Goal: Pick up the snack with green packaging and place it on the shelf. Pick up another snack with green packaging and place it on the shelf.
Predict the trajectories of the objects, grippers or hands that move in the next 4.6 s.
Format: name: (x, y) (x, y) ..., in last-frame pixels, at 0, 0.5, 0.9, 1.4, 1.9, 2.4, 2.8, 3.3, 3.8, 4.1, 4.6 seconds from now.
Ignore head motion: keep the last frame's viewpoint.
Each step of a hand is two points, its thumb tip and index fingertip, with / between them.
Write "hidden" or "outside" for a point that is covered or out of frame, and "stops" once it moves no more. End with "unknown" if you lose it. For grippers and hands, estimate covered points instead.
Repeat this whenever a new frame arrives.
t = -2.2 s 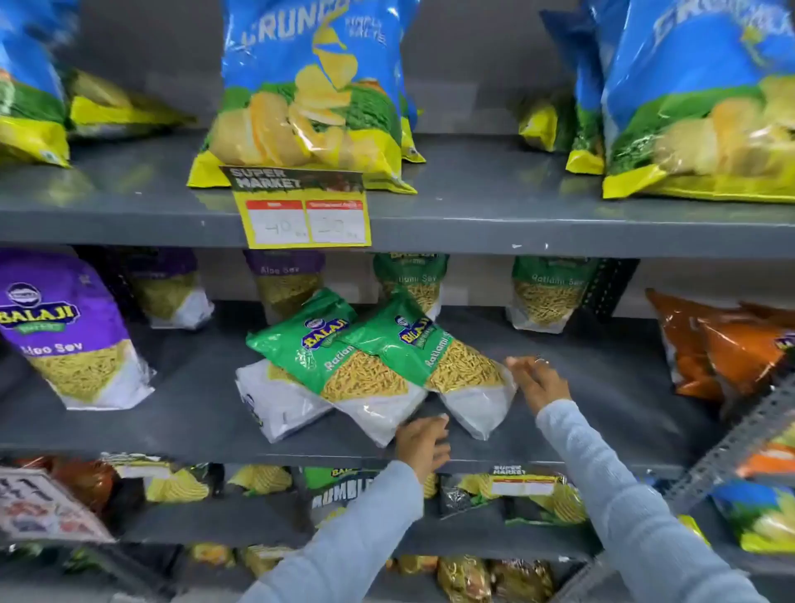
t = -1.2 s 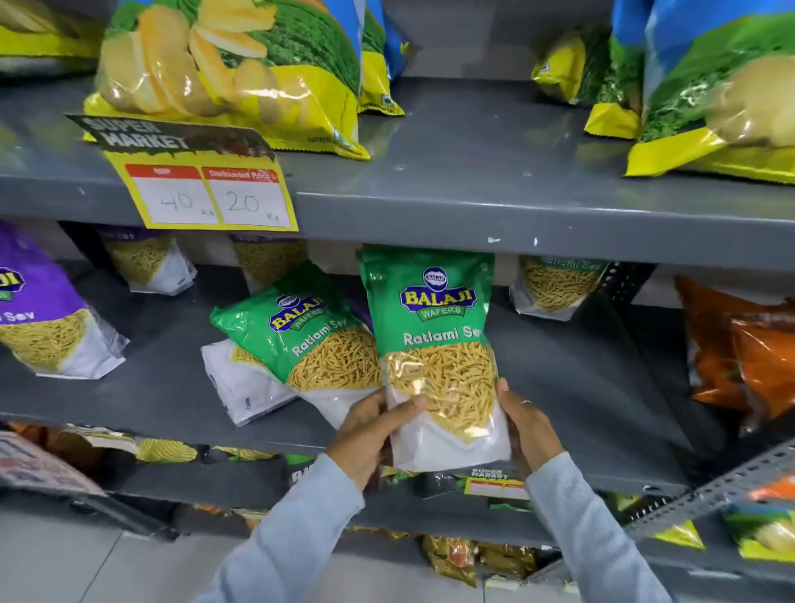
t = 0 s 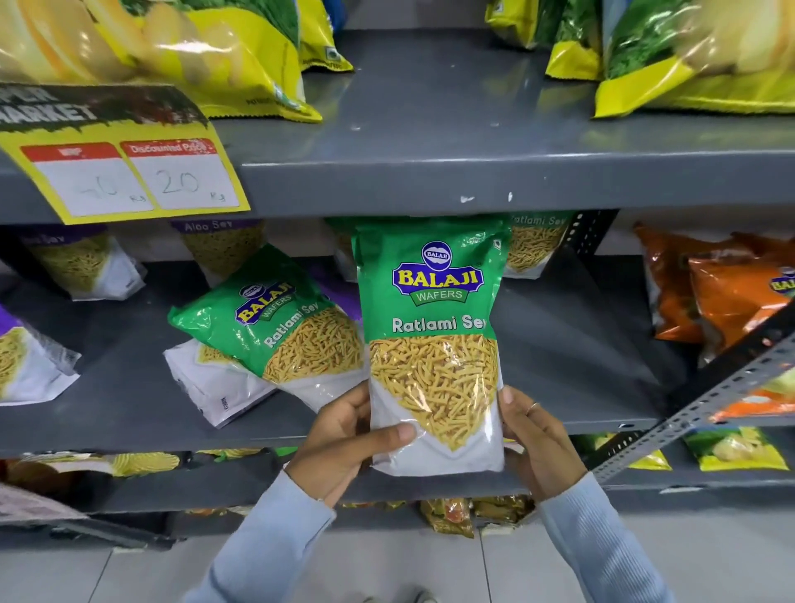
green Balaji Ratlami Sev packet: (434, 339) (558, 314) (582, 312) (583, 309) (598, 312) stops
green Balaji Ratlami Sev packet: (286, 333) (286, 333) (286, 333) (286, 333) (286, 333) (292, 333) (288, 353) (265, 380) (295, 368) (351, 328) (383, 310)
left hand: (413, 442)/(413, 386) (527, 386)/(521, 338) (547, 377)/(535, 328) (543, 382)/(527, 325) (439, 426)/(447, 412) (299, 394)/(296, 390) (271, 431)/(269, 409) (206, 478)/(222, 438) (236, 469)/(256, 423) (312, 405)/(299, 364) (340, 364)/(330, 330)
right hand: (503, 397)/(482, 392) (589, 339)/(589, 342) unknown

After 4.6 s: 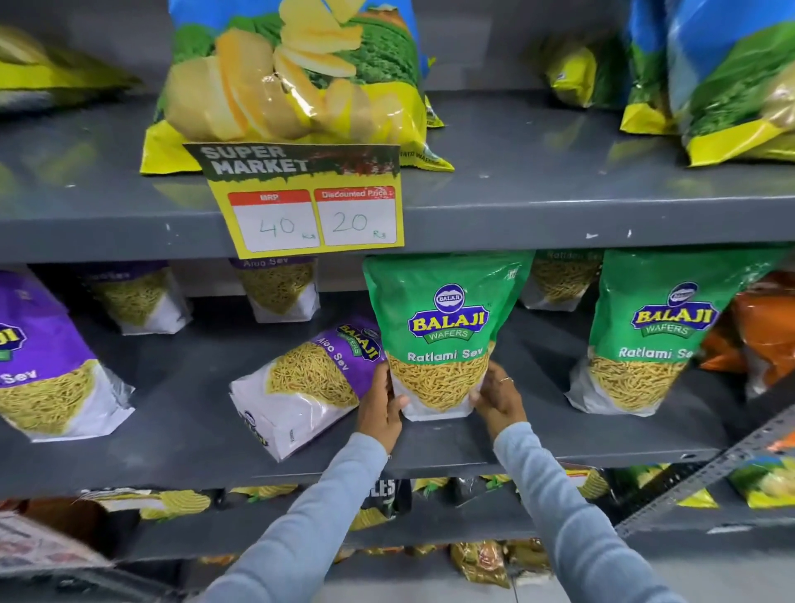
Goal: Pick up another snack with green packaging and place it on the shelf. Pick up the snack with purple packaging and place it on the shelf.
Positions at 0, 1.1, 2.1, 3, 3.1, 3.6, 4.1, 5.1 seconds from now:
purple Balaji Aloo Sev packet: (318, 377) (314, 374) (167, 400) (181, 392) (202, 375) (249, 346) (253, 348) (234, 347)
left hand: (401, 396)/(387, 362) (264, 384)/(251, 388) (114, 565)/(152, 487) (145, 529)/(160, 465) (176, 496)/(173, 444) (224, 427)/(209, 393) (235, 430)/(219, 391) (233, 435)/(180, 382)
right hand: (469, 398)/(475, 368) (322, 430)/(331, 430) (192, 551)/(236, 462) (195, 532)/(249, 458) (225, 505)/(261, 433) (283, 427)/(303, 381) (276, 428)/(301, 393) (301, 446)/(311, 398)

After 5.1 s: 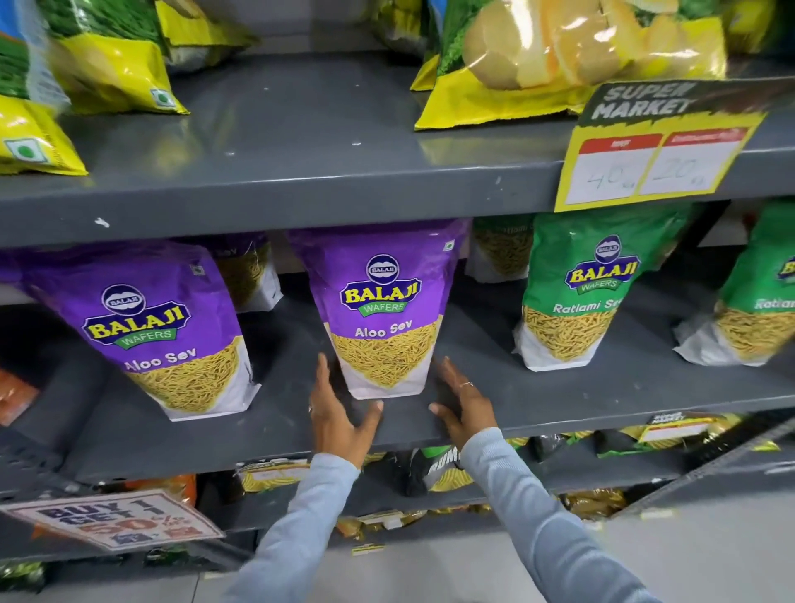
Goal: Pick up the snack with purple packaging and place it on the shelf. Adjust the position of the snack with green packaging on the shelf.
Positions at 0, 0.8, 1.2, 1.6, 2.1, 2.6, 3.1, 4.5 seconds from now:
green Balaji Ratlami Sev packet: (763, 296) (763, 296) (763, 296) (763, 296) (763, 296) (763, 296) (741, 295) (745, 288)
green Balaji Ratlami Sev packet: (588, 292) (581, 297) (588, 309) (585, 307) (583, 306) (591, 301) stops
left hand: (383, 402)/(326, 354) (555, 368)/(515, 339) (560, 379)/(525, 349) (553, 382)/(523, 353) (546, 380)/(520, 352) (629, 429)/(600, 372) (733, 364)/(686, 336) (722, 360)/(682, 340)
right hand: (441, 410)/(442, 364) (578, 370)/(584, 344) (586, 379)/(589, 350) (587, 381)/(591, 350) (588, 382)/(591, 353) (705, 383)/(740, 357) (737, 369)/(746, 342) (750, 373)/(759, 347)

